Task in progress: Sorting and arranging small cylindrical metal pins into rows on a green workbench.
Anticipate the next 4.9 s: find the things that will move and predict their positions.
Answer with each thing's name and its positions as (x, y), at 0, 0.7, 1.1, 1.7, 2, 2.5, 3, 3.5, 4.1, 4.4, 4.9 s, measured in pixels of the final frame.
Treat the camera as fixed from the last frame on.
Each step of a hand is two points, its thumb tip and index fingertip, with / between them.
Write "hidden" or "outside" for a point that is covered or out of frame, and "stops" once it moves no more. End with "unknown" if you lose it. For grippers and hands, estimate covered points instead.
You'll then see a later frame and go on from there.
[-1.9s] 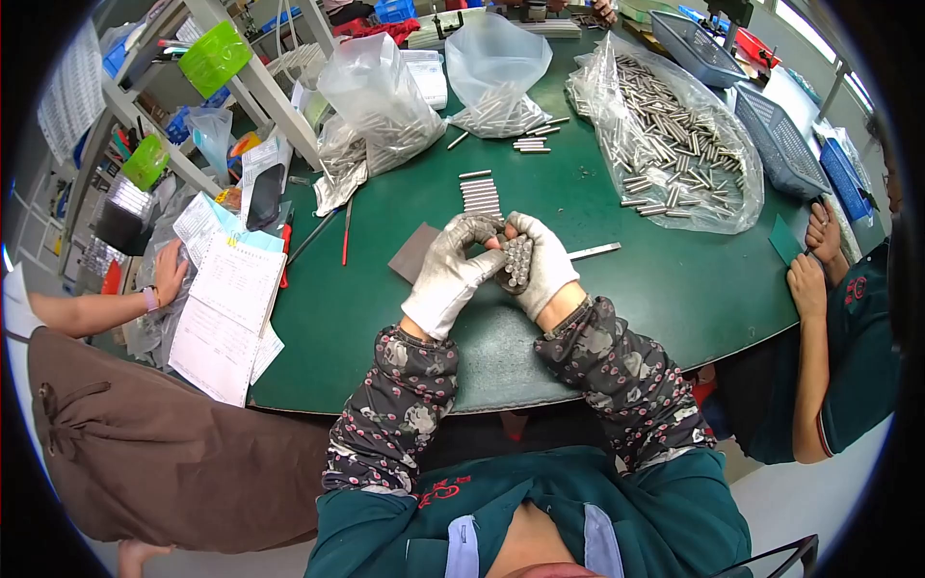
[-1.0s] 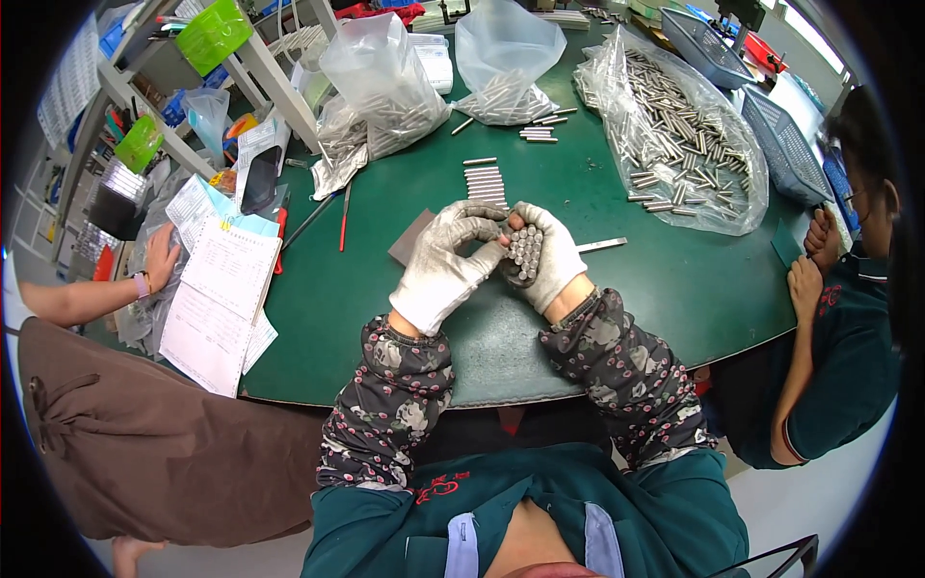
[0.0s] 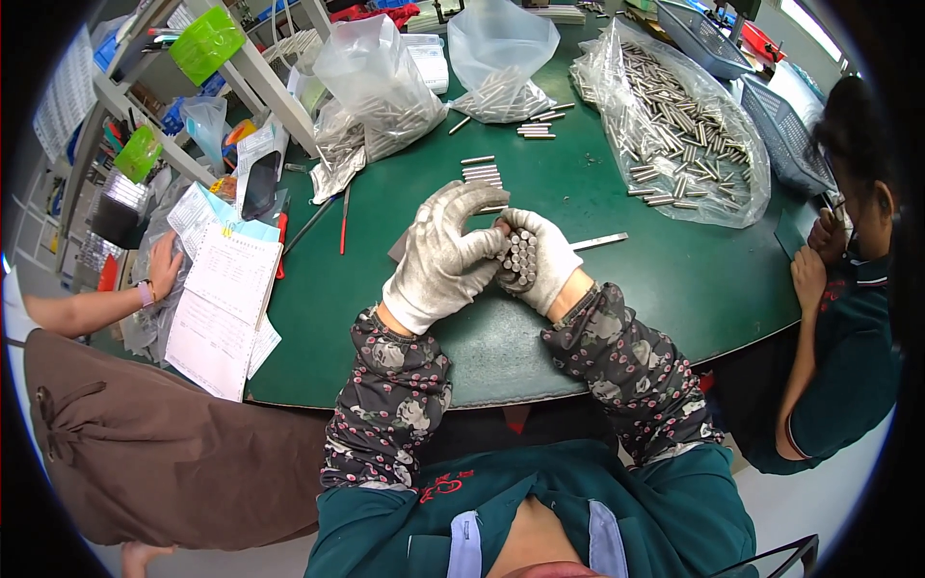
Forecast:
bundle of metal pins: (519, 257) (508, 263) (505, 269) (505, 274) (508, 275) (508, 274) (508, 271) (525, 248) (560, 218) stops
left hand: (493, 260)/(499, 242) (470, 230)/(463, 207) (473, 229)/(464, 215) (477, 236)/(473, 219) (482, 239)/(475, 220) (483, 241)/(479, 223) (477, 237)/(475, 215) (476, 236)/(473, 221) (498, 248)/(506, 223) stops
right hand: (506, 209)/(505, 224) (497, 213)/(495, 225) (482, 223)/(476, 231) (483, 232)/(477, 242) (485, 231)/(480, 239) (486, 233)/(481, 240) (486, 230)/(481, 234) (518, 201)/(511, 210) (563, 179)/(560, 190) stops

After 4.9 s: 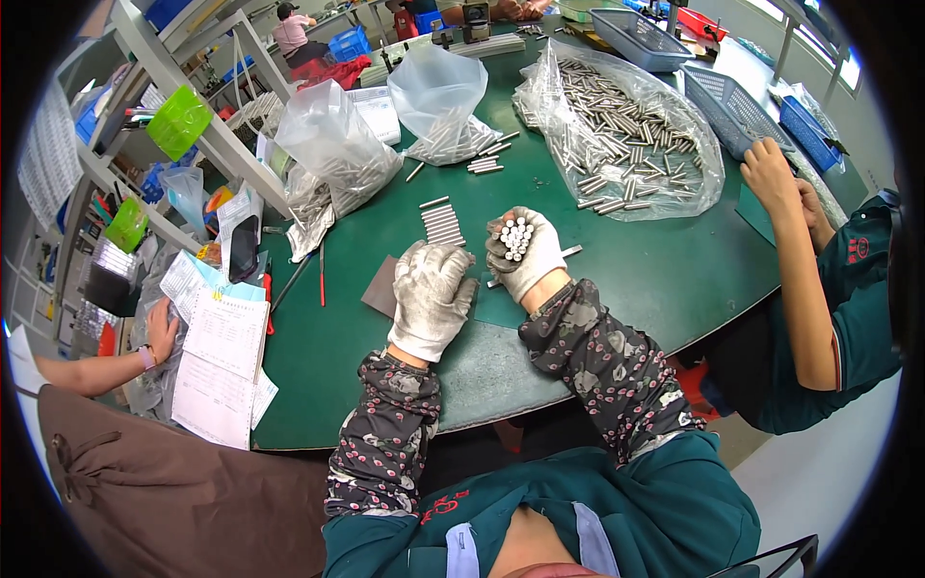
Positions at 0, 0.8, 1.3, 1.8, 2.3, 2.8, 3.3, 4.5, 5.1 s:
bundle of metal pins: (515, 238) hidden hidden (440, 266) (433, 267) (481, 269) hidden hidden (391, 303)
gray-brown sanding block: (380, 289) (380, 289) (380, 289) (380, 289) (380, 289) (380, 289) (380, 289) (378, 292) (425, 224)
left hand: (466, 284)/(470, 259) (518, 297)/(509, 231) (492, 341)/(486, 329) (465, 290)/(455, 255) (461, 279)/(445, 240) (512, 292)/(504, 252) (511, 305)/(505, 279) (406, 319)/(400, 287) (415, 323)/(410, 303)
right hand: (516, 209)/(511, 216) (500, 212)/(491, 223) (440, 294)/(443, 277) (473, 239)/(467, 216) (453, 262)/(442, 244) (448, 268)/(461, 246) (436, 300)/(460, 276) (405, 313)/(377, 265) (436, 251)/(426, 203)

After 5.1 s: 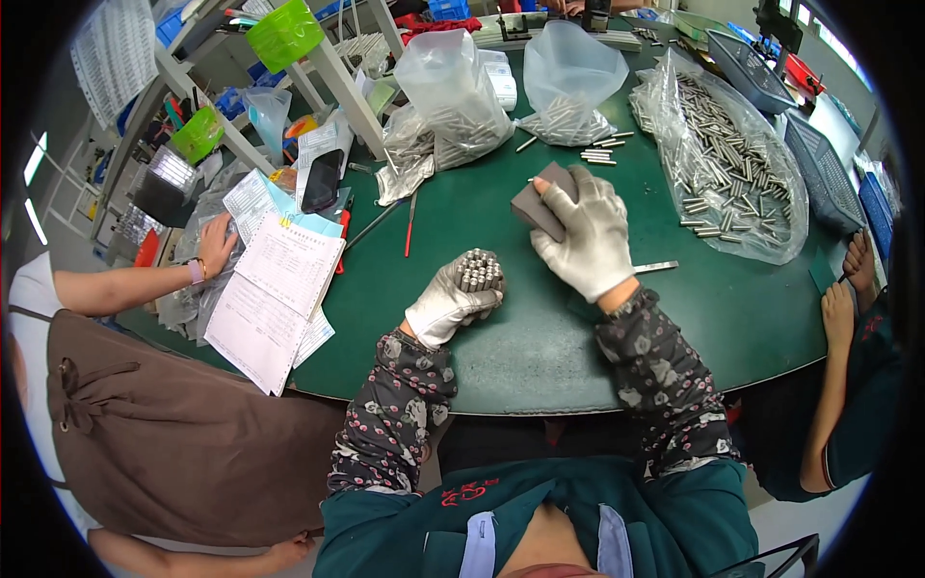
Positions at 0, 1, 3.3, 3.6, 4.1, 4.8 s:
single metal pin: (555, 240) (555, 240) (555, 240) (555, 240) (554, 242) (564, 286)
gray-brown sanding block: (543, 201) (540, 203) (486, 280) (486, 281) (476, 276) (476, 276)
flat metal scraper blade: (652, 267) (652, 267) (652, 267) (652, 267) (652, 267) (669, 239)
left hand: (501, 298)/(499, 276) (499, 293)/(497, 270) (551, 96)/(574, 77) (514, 229)/(524, 210) (540, 244)/(549, 232) (548, 287)/(559, 275)
right hand: (542, 231)/(543, 180) (540, 232)/(538, 183) (483, 342)/(466, 306) (477, 364)/(473, 323) (607, 244)/(610, 234) (683, 193)/(667, 191)

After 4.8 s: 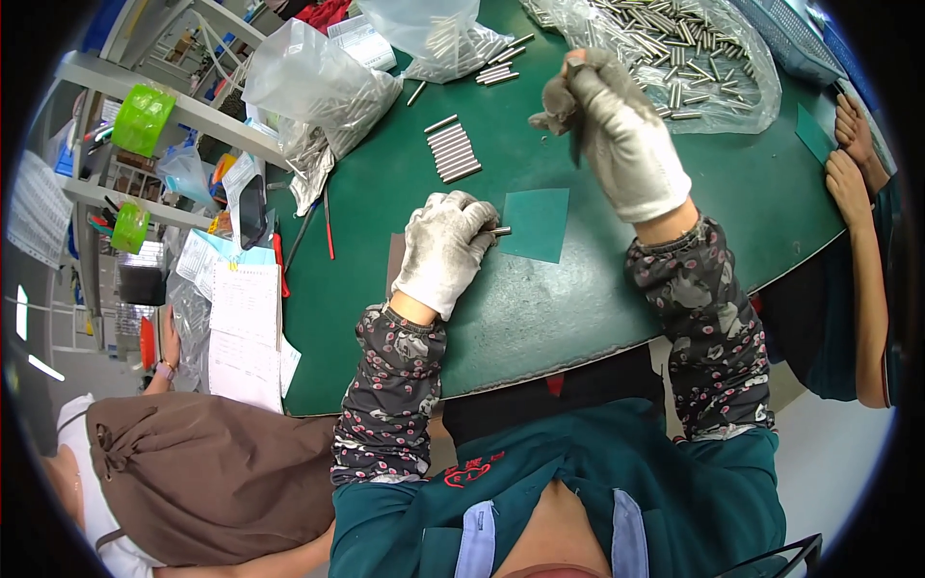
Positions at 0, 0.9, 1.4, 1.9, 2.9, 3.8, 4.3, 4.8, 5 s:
flat metal scraper blade: (577, 144) (533, 224) (529, 223) (526, 224) (504, 219) (534, 224) (529, 224) stops
right hand: (581, 77)/(562, 82) (565, 132)/(571, 190) (557, 139)/(563, 196) (554, 145)/(554, 199) (508, 158)/(513, 200) (555, 152)/(564, 205) (554, 158)/(554, 202) (555, 155)/(551, 197) (551, 156)/(536, 194)

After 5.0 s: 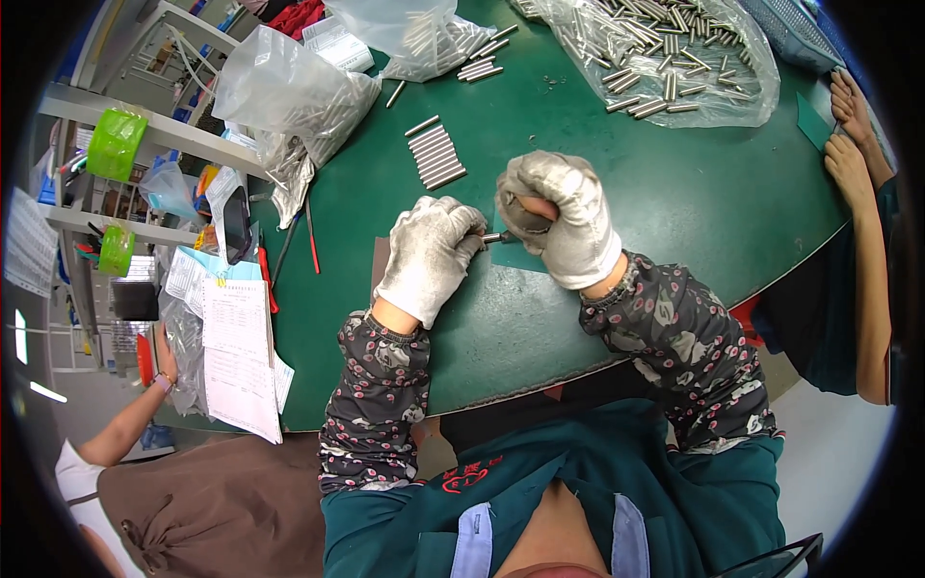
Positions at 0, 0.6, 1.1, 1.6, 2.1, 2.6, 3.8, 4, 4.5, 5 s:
single metal pin: (490, 238) (487, 237) (485, 236) (487, 237) (489, 238) (455, 210) (444, 210) (414, 114) hidden hidden
gray-brown sanding block: (380, 262) (380, 262) (380, 262) (380, 262) (380, 262) (380, 262) (380, 262) (380, 262) (380, 262) (375, 238)
flat metal scraper blade: (509, 236) (509, 234) (518, 233) (513, 234) (509, 236) hidden (613, 172) (600, 184) (629, 182) (626, 189)
left hand: (476, 240)/(477, 231) (471, 238)/(472, 226) (471, 243)/(473, 228) (470, 241)/(472, 226) (474, 242)/(476, 229) (447, 228)/(439, 209) (451, 218)/(440, 198) (397, 124)/(403, 90) (372, 103)/(355, 62) (409, 266)/(377, 220)
right hand: (534, 162)/(520, 202) (526, 146)/(529, 197) (542, 147)/(551, 203) (536, 157)/(550, 209) (526, 158)/(542, 214) (486, 211)/(536, 218) (483, 202)/(524, 203) (479, 224)/(517, 221) (501, 208)/(533, 190) (512, 224)/(524, 194)

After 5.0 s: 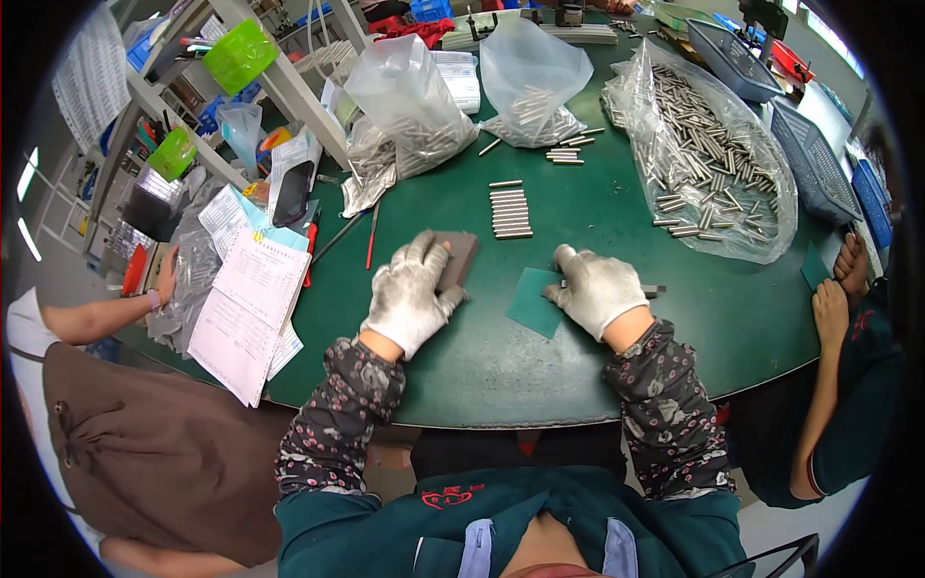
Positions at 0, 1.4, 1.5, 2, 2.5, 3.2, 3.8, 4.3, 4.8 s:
gray-brown sanding block: (452, 259) hidden hidden hidden (435, 222) stops
flat metal scraper blade: (652, 290) (638, 290) (635, 291) (628, 292) (652, 293) (639, 261) (561, 255) (553, 253) (544, 251)
green square sheet: (536, 302) (536, 302) (536, 302) (535, 301) (547, 280) (539, 252) stops
row of metal pins: (510, 214) (510, 213) (510, 215) (504, 223) (498, 231) (498, 297) stops
single metal pin: (506, 184) (506, 184) hidden hidden hidden hidden (509, 251) (517, 254) (518, 254)
left hand: (453, 297)/(442, 247) (506, 228)/(499, 174) (506, 251)/(503, 181) unknown
right hand: (553, 291)/(570, 271) (536, 302)/(554, 288) (530, 311)/(552, 288) (527, 324)/(541, 297) (549, 299)/(556, 265) (555, 258)/(545, 246) (603, 183)/(574, 214) (591, 191)/(584, 233) (573, 198)/(574, 238)

